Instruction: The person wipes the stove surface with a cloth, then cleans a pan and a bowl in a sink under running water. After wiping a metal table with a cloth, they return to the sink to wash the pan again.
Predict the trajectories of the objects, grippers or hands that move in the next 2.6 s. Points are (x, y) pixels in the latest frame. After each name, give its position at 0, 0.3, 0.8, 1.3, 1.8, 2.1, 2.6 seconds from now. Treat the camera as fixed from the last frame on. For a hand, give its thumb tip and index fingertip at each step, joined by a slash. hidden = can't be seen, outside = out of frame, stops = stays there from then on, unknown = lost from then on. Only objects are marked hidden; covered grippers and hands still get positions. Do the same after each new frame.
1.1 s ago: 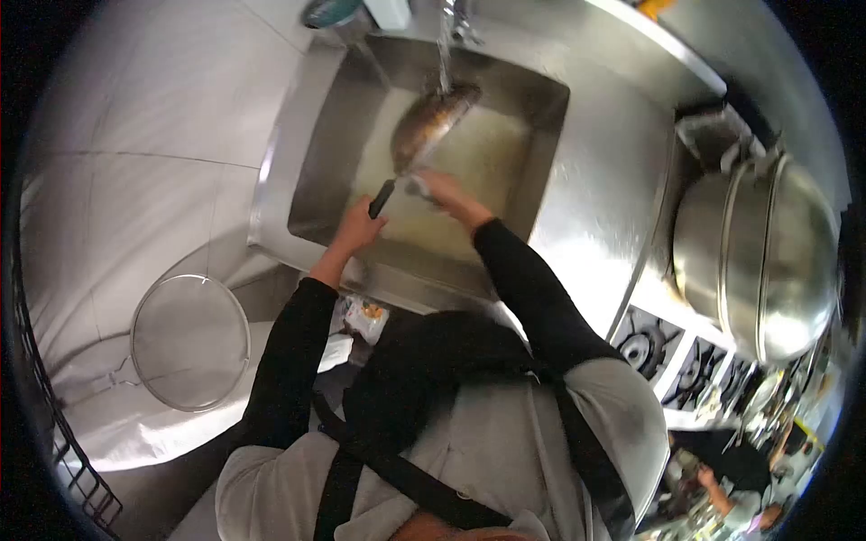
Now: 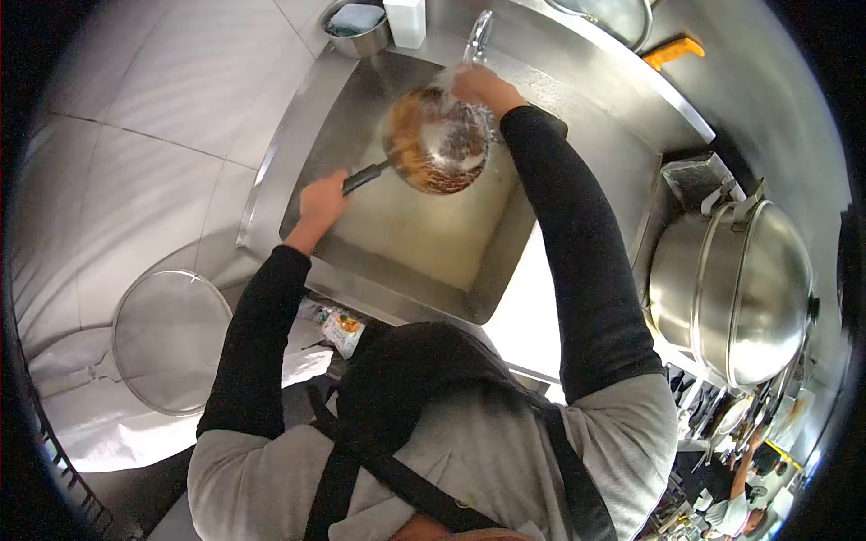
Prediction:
scorched metal pan with black handle: (437, 139) (446, 150) (415, 149) (405, 151) (401, 148) (420, 200) (432, 209)
left hand: (344, 196)/(343, 184) (373, 226)/(365, 219) (360, 246)/(355, 238) (374, 231)/(368, 232) (385, 239)/(379, 244) (371, 279)/(365, 293) (395, 299)/(385, 309)
right hand: (441, 93)/(442, 88) (460, 61)/(464, 54) (435, 116)/(436, 114) (417, 96)/(411, 99) (466, 74)/(466, 76) (472, 123)/(475, 120) (571, 302)/(578, 290)

